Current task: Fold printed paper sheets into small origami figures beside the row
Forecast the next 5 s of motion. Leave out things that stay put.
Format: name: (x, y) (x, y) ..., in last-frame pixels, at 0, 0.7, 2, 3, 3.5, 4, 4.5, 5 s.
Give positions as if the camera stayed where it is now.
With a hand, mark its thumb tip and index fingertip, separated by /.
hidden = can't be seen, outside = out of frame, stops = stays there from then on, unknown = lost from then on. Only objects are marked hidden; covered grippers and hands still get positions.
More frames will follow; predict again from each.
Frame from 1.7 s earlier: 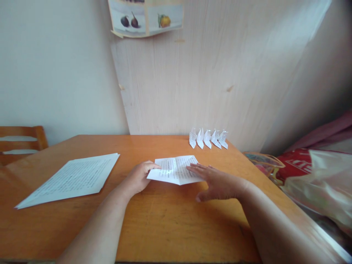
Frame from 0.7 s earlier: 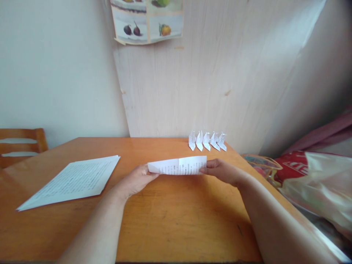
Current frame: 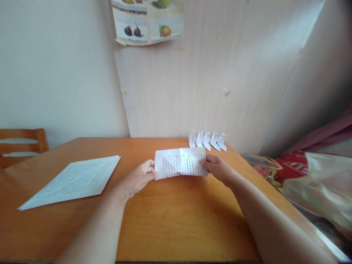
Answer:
printed paper sheet with creases: (180, 163) (178, 161) (175, 176) stops
left hand: (161, 174)/(163, 167) (158, 171)/(158, 164) (159, 180)/(159, 172) (172, 189)/(180, 182) (173, 190)/(181, 183) (173, 191)/(180, 186) stops
right hand: (199, 162)/(201, 166) (202, 169)/(199, 165) (186, 182)/(186, 184) (183, 200)/(180, 184) (183, 202)/(179, 184) (186, 202)/(180, 186) (183, 204)/(179, 186) (181, 203)/(179, 185)

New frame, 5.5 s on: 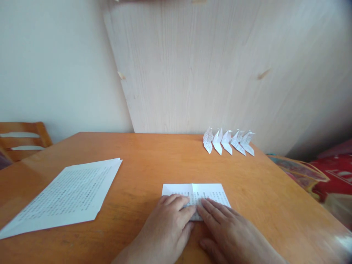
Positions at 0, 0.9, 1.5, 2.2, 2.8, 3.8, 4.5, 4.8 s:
printed paper sheet with creases: (195, 198) (195, 198) (195, 199) (197, 204) (197, 205) (199, 204) (193, 202) (191, 203)
left hand: (190, 223)/(200, 216) (190, 224)/(200, 215) (188, 223)/(200, 208) (193, 208)/(196, 193) (192, 212)/(195, 194) (191, 212)/(193, 193) (190, 213)/(195, 193) (190, 215)/(194, 192)
right hand: (208, 238)/(196, 209) (207, 239)/(197, 209) outside/(201, 206) outside/(202, 208) outside/(199, 214) outside/(238, 214) (200, 211)/(193, 187) (201, 219)/(194, 188)

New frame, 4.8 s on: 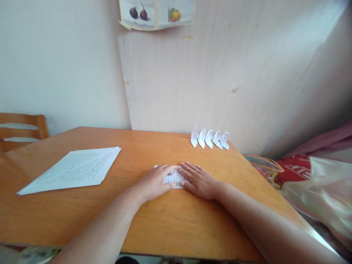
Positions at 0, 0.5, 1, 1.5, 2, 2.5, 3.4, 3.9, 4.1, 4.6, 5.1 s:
left hand: (173, 184)/(178, 170) (173, 180)/(177, 172) (179, 183)/(175, 167) (167, 184)/(159, 163) (152, 185)/(142, 163) (146, 185)/(139, 165) (178, 179)/(176, 167) (168, 185)/(160, 167) (160, 186)/(149, 165) (161, 177)/(165, 171) (171, 184)/(176, 181)

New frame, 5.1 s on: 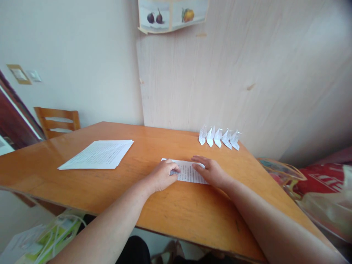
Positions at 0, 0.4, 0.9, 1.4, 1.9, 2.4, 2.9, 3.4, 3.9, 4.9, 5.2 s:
printed paper sheet with creases: (185, 172) (184, 171) (184, 169) (186, 171) (186, 171) (189, 179) (188, 204) (185, 204) (181, 195) (177, 194) (176, 193)
left hand: (175, 176)/(180, 173) (177, 176)/(181, 174) (181, 176)/(181, 174) (180, 176)/(180, 173) (179, 176)/(180, 173) (179, 181)/(186, 181) (178, 196)/(185, 197) (171, 207)/(175, 210) (169, 210)/(171, 217) (171, 221)/(175, 222) (170, 223)/(168, 229)
right hand: (194, 165)/(190, 160) (191, 173)/(192, 176) (184, 179)/(190, 178) (193, 182)/(199, 179) (211, 183)/(217, 181) (208, 199)/(201, 184) (204, 253)/(199, 227) (211, 248)/(201, 233) (205, 205)/(211, 216) (202, 197)/(210, 206) (202, 196)/(210, 205)

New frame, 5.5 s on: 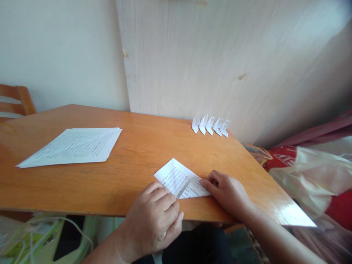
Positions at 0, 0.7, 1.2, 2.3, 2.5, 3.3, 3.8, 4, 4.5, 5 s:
left hand: (180, 212)/(179, 216) (184, 212)/(187, 204) (185, 213)/(188, 204) (186, 217)/(187, 205) (185, 216)/(187, 206) (186, 216)/(187, 206) (184, 209)/(187, 206) (185, 208)/(191, 202) (189, 194)/(190, 199) (188, 191)/(196, 192)

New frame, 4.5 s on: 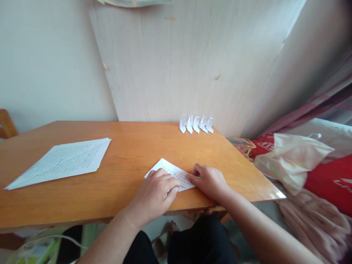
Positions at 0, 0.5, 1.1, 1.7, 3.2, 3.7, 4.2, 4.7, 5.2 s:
left hand: (176, 189)/(178, 193) (176, 187)/(184, 186) (176, 186)/(188, 180) (177, 186)/(187, 182) (177, 184)/(186, 180) (178, 186)/(189, 182) (177, 186)/(191, 179) (170, 189)/(181, 182) (159, 193)/(167, 196)
right hand: (189, 175)/(195, 177) (190, 175)/(194, 176) (189, 175)/(195, 177) (189, 195)/(186, 178) (206, 201)/(208, 185) (191, 178)/(190, 181) (188, 187)/(186, 185) (183, 190)/(184, 187) (178, 191)/(182, 189)

